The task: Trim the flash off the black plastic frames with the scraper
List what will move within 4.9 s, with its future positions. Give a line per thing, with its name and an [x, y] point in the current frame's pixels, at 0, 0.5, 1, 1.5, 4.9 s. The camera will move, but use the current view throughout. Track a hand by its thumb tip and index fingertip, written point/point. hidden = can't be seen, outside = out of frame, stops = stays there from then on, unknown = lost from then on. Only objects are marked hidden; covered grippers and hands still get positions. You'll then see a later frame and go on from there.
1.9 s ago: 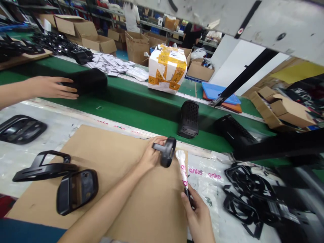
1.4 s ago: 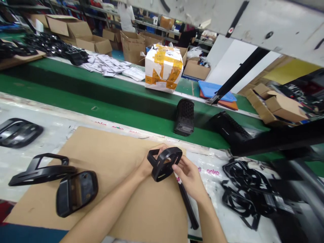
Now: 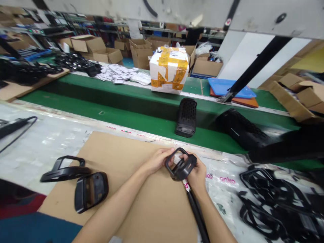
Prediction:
black plastic frame with handle: [181, 165] [153, 150] [43, 133] stops
black plastic frame with handle: [66, 171] [66, 171] [66, 171] [62, 176] [162, 145]
left hand: [176, 147]/[172, 161] [147, 155]/[142, 156] [36, 124]/[33, 129] [72, 164]/[74, 159] [163, 145]/[161, 149]
right hand: [183, 156]/[181, 154] [184, 156]/[182, 153] [183, 156]/[182, 154] [184, 155]/[183, 154] outside

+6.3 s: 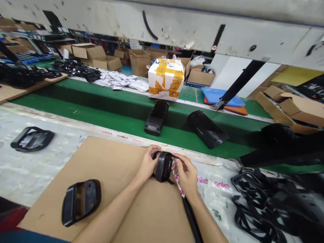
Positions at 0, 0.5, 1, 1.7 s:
black plastic frame with handle: [163, 166] [167, 172] stops
left hand: [165, 154]/[160, 150] [171, 161]/[170, 162] [169, 159]/[169, 157] [166, 160]/[169, 154]
right hand: [177, 157]/[173, 154] [176, 161]/[177, 159] stops

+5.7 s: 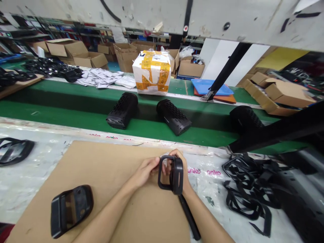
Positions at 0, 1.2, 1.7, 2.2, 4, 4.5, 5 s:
black plastic frame with handle: [171, 174] [152, 146] [159, 156] [165, 161] [165, 161] [155, 168] [157, 158]
white-wrapped tool with black handle: [184, 205] [184, 205] [184, 189] hidden [179, 201] [182, 193] [177, 190]
left hand: [162, 157]/[165, 170] [152, 146]/[153, 152] [152, 152]/[154, 146] [157, 159]/[159, 148] [153, 157]/[159, 147] [159, 166]/[161, 167] [150, 149]/[154, 152]
right hand: [170, 156]/[171, 159] [180, 155]/[181, 146] [184, 191]/[184, 194] unknown

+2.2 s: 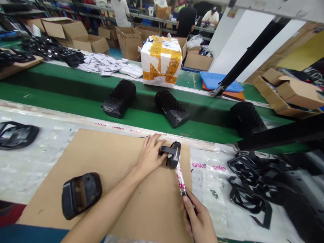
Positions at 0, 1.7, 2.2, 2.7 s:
black plastic frame with handle: [172, 155] [172, 155] [163, 161] [164, 151]
white-wrapped tool with black handle: hidden [188, 194] [195, 187] [187, 183]
left hand: [163, 152]/[165, 141] [160, 150]/[166, 140] [167, 160]/[169, 160] [158, 142]/[162, 145]

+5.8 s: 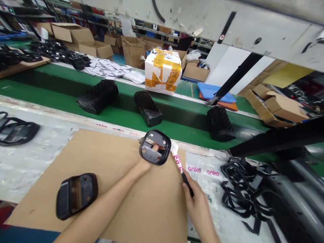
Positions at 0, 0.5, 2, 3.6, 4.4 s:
black plastic frame with handle: [167, 157] [164, 158] [172, 164] [175, 164] [175, 153]
white-wrapped tool with black handle: [183, 175] [190, 184] stops
right hand: [185, 182]/[183, 170] [172, 161]/[166, 155] [174, 155]/[172, 150] [174, 152]/[171, 152] [174, 152]/[167, 150]

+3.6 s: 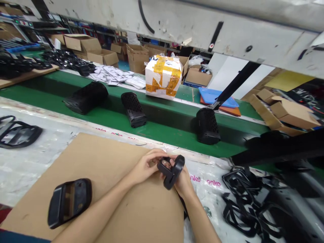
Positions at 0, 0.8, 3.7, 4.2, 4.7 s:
black plastic frame with handle: [171, 171] [170, 160] hidden [41, 133] [41, 133]
black plastic frame with handle: [70, 202] [70, 202] [151, 160] [148, 150] [157, 152]
thin black strip: hidden hidden [230, 190] [215, 162] [164, 160]
left hand: [164, 164]/[168, 157] [160, 159]/[161, 161] [156, 158]/[158, 154] [152, 146]/[154, 141] unknown
right hand: [171, 159]/[168, 158] [171, 159]/[164, 157] [227, 188]/[238, 203] [231, 167]/[223, 171] [164, 169]/[156, 164]

